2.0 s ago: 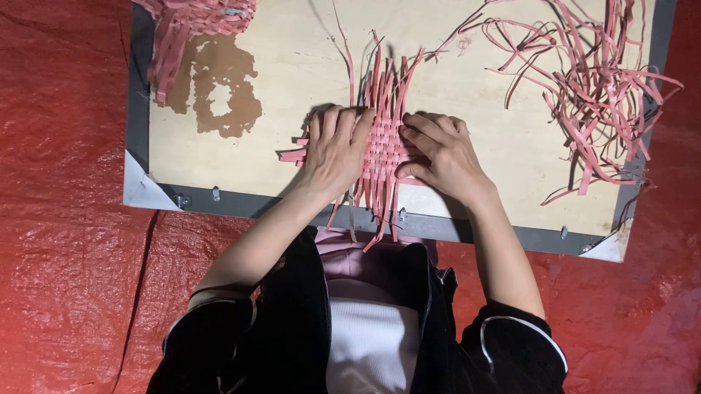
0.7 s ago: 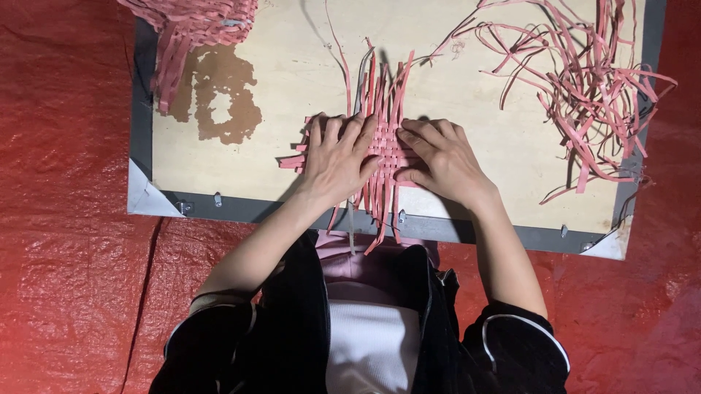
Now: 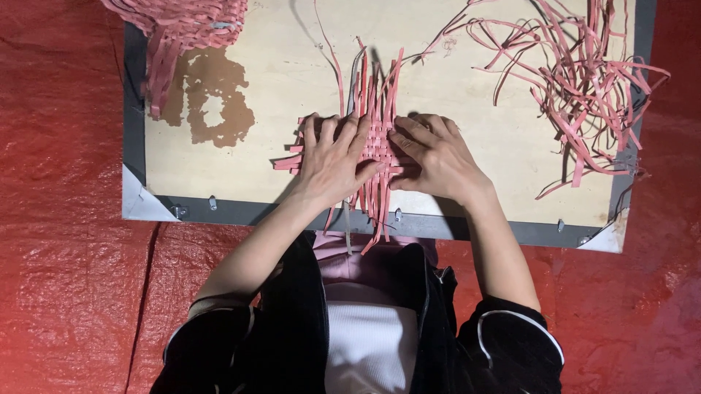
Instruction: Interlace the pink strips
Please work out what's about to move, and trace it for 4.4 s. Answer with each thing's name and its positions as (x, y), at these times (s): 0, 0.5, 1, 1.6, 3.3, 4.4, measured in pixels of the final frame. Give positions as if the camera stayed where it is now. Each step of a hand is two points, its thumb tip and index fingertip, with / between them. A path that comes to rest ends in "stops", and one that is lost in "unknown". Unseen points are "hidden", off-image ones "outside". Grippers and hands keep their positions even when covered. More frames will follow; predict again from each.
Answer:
single pink strip: hidden hidden hidden hidden outside (457, 160)
left hand: (378, 164)/(366, 121) (379, 170)/(366, 121) (381, 169)/(367, 118) (389, 170)/(369, 113) (391, 172)/(370, 115) (385, 167)/(373, 117)
right hand: (391, 190)/(394, 138) (392, 181)/(395, 150) (404, 168)/(413, 131) (661, 100)/(648, 88) outside (461, 141)/(462, 138)

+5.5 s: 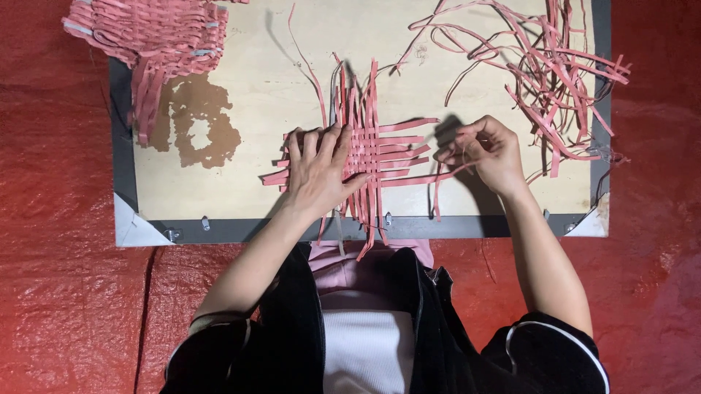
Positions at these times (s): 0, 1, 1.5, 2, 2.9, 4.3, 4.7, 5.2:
single pink strip: (447, 158) (437, 152) (436, 153) (427, 163) (417, 175) (415, 164) (416, 165) (410, 159)
left hand: (367, 176)/(349, 129) (364, 172)/(349, 131) (390, 186)/(389, 172) (390, 187)/(397, 165) (387, 186)/(391, 172) (385, 169)/(393, 157) (386, 168)/(390, 155) (384, 165)/(392, 150)
right hand: (454, 137)/(455, 131) (451, 138)/(455, 137) (454, 139)/(457, 139) (449, 141)/(452, 139) (437, 164)/(442, 162) (423, 143)/(427, 144) (428, 142)/(432, 144) (413, 133)/(417, 135)

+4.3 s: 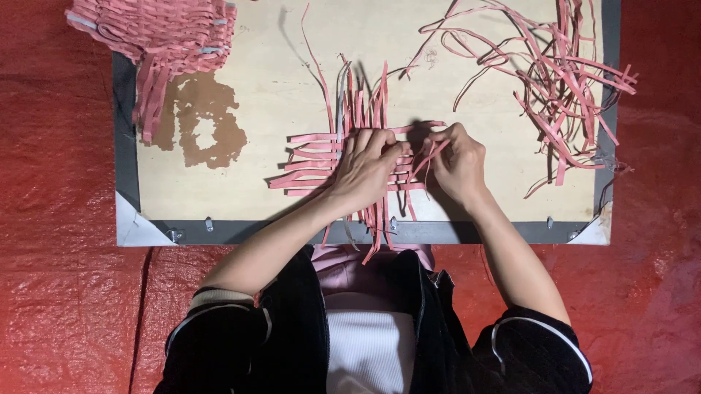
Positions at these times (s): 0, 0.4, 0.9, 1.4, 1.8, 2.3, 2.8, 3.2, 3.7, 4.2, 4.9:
single pink strip: (423, 162) (424, 162) (417, 156) (420, 153) (406, 143) (407, 143) (407, 144) (401, 146) (398, 153) (396, 157) (388, 211)
left hand: (392, 166)/(401, 154) (392, 165)/(397, 152) (390, 162)/(399, 147) (392, 168)/(401, 165) (390, 171)/(393, 170) (390, 172)/(393, 169) (389, 172)/(395, 168) (375, 172)/(402, 154) (389, 167)/(399, 160) (388, 167)/(396, 162) (401, 169)/(398, 156)
right hand: (432, 141)/(436, 142) (437, 140)/(441, 142) (421, 130)/(425, 132) (421, 129)/(423, 132) (437, 116)/(435, 121) (439, 113)/(454, 112) (439, 113)/(447, 107) (408, 84)/(406, 70) (410, 137)/(404, 133) (410, 203)/(408, 186) (394, 214)/(393, 216)

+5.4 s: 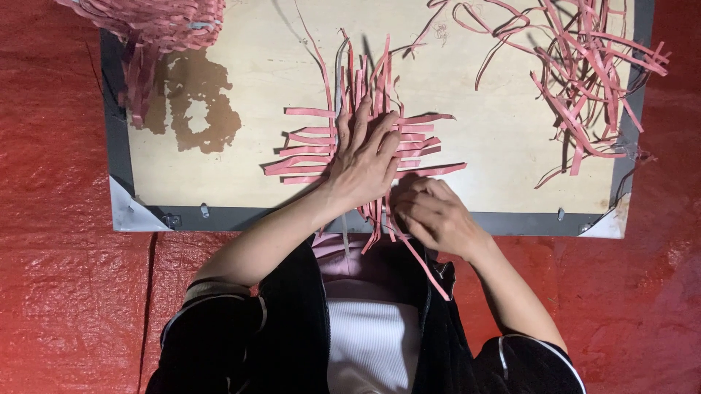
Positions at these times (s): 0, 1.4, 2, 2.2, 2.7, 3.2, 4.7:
single pink strip: (390, 202) (390, 195) (385, 197) (383, 196) (383, 197) (384, 196) (376, 188)
left hand: (397, 157)/(396, 137) (370, 147)/(371, 125) (348, 156)/(333, 124) (346, 155)/(333, 126) (332, 169)/(327, 147) (327, 186)/(318, 157) (324, 167)/(325, 127)
right hand: (399, 213)/(398, 210) (395, 185)/(397, 152) (383, 182)/(390, 155) (384, 182)/(391, 154) (385, 184)/(388, 158) (384, 179)/(387, 158) (382, 181)/(394, 145)

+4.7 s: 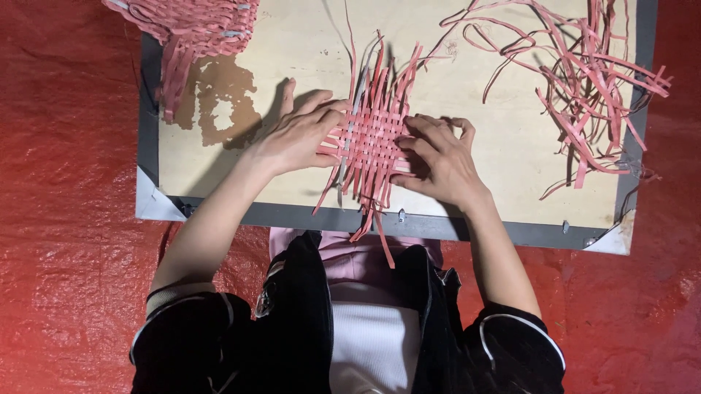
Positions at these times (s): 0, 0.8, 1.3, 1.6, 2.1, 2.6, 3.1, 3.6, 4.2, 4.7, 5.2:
small woven mat of pink strips: (371, 140) (376, 143) (377, 139) (389, 124) (374, 108) (369, 129) stops
tangled bunch of loose pink strips: (586, 88) (586, 88) (586, 88) (586, 88) (586, 88) (586, 88) (606, 92) (610, 80) (602, 83) stops
left hand: (335, 165)/(338, 127) (316, 145)/(309, 126) (320, 164)/(325, 156) (311, 130)/(341, 116) (284, 68)/(333, 69) (223, 55)/(249, 42) (365, 99)/(389, 84) (358, 110)/(377, 84) (357, 115)/(377, 87) (350, 113)/(374, 79) (333, 78)/(338, 50)
right hand: (389, 180)/(402, 146) (410, 170)/(418, 147) (403, 189)/(413, 153) (411, 198)/(420, 158) (389, 223)/(385, 186) (473, 147)/(477, 137) (468, 88)/(456, 83) outside (619, 11)/outside (588, 20)/(568, 7) outside

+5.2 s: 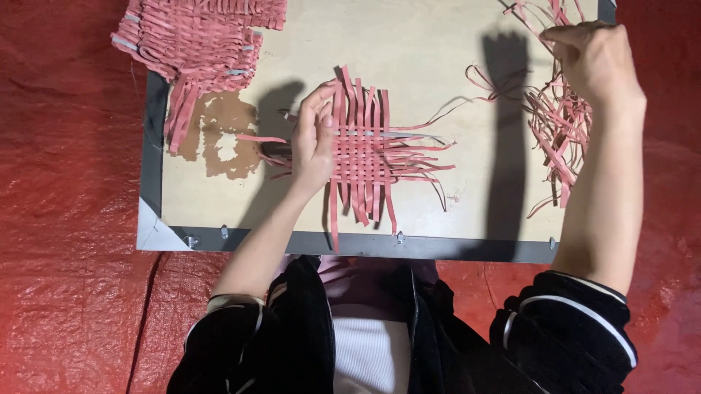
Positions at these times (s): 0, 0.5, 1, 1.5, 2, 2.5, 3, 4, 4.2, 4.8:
single pink strip: (539, 34) (489, 33) (404, 67) (385, 74) (375, 70) (399, 57) (374, 79) (386, 76) (393, 79) (374, 78)
left hand: (326, 116)/(331, 91) (332, 128)/(349, 94) (350, 137)/(362, 116) (340, 156)/(357, 118) (375, 165)/(363, 120) (375, 164)/(364, 119) (378, 164)/(356, 118) (380, 166)/(347, 113) (383, 167)/(340, 104) (380, 164)/(359, 118)
right hand: (562, 41)/(543, 35) (514, 51)/(481, 46) (393, 83)/(385, 85) (385, 87)/(382, 88) (375, 83)/(379, 88) (377, 76)/(379, 79) (374, 105)/(370, 99) (378, 106)/(351, 99) (370, 108)/(350, 107) (373, 110)/(363, 104)

